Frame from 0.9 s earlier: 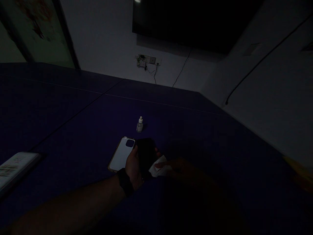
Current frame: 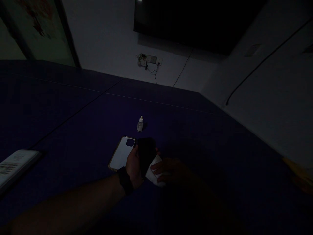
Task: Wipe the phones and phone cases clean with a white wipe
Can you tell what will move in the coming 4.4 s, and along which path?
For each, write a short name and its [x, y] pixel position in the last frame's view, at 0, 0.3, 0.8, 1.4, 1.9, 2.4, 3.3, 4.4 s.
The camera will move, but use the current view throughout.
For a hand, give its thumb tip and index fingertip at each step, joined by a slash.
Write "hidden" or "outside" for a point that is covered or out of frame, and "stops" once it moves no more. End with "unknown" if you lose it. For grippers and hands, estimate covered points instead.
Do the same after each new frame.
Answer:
blue smartphone with black screen: [147, 158] [147, 158] [149, 159] [149, 159] [153, 163] stops
white wipe: [156, 171] [157, 169] [156, 168] [155, 163] [161, 148] [161, 145] [150, 151] [150, 156]
left hand: [140, 144]/[155, 148] [140, 144]/[157, 150] [142, 144]/[159, 151] [143, 145]/[158, 150] [148, 146]/[161, 148] [150, 147]/[162, 149] [145, 147]/[158, 148] [143, 146]/[159, 149]
right hand: [157, 183]/[151, 176] [157, 177]/[151, 175] [156, 175]/[150, 173] [157, 171]/[152, 169] [164, 157]/[159, 146] [163, 155]/[154, 148] [153, 161]/[144, 153] [154, 166]/[144, 159]

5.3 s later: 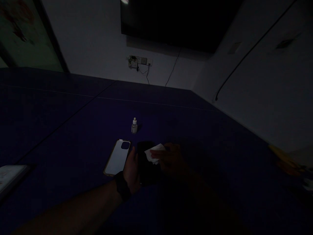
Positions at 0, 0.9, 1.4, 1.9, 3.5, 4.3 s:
white wipe: [155, 153] [147, 161] [146, 166] [148, 167] [145, 179] [150, 174]
right hand: [158, 163]/[149, 158] [152, 171]/[142, 167] [151, 173]/[140, 171] [153, 173]/[143, 171] [153, 185]/[144, 187] [162, 175]/[151, 176]

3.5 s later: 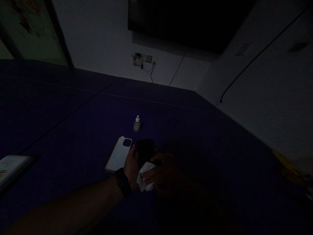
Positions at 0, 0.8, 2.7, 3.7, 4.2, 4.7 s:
blue smartphone with black screen: [146, 159] [146, 159] [154, 173] [152, 158] [151, 148] [149, 151]
white wipe: [146, 177] [151, 172] [173, 141] [152, 140] [158, 131] [156, 140]
left hand: [138, 144]/[158, 151] [138, 143]/[156, 150] [150, 148]/[162, 151] [144, 139]/[152, 138] [145, 131]/[153, 132] [145, 134]/[152, 135]
right hand: [153, 184]/[144, 185] [163, 174]/[152, 174] [176, 144]/[173, 140] [157, 147]/[150, 137] [162, 136]/[156, 130] [160, 149]/[152, 141]

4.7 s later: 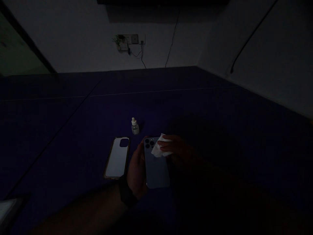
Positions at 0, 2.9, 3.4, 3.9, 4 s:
blue smartphone with black screen: [156, 163] hidden hidden [158, 184] [155, 180]
white wipe: [161, 146] [154, 187] [164, 153] [175, 139] [174, 140]
right hand: [168, 155]/[157, 148] [169, 204]/[155, 174] [170, 185]/[158, 161] [187, 152]/[174, 135] [185, 152]/[172, 136]

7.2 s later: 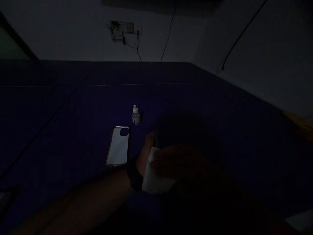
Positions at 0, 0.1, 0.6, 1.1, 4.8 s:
blue smartphone with black screen: [157, 145] [155, 136] [158, 137] [160, 139] [156, 159]
white wipe: [156, 172] [156, 157] [146, 167] [151, 166] [187, 120]
right hand: [170, 184]/[153, 167] [169, 177]/[154, 162] [160, 192]/[145, 168] [163, 185]/[149, 167] [190, 120]/[179, 121]

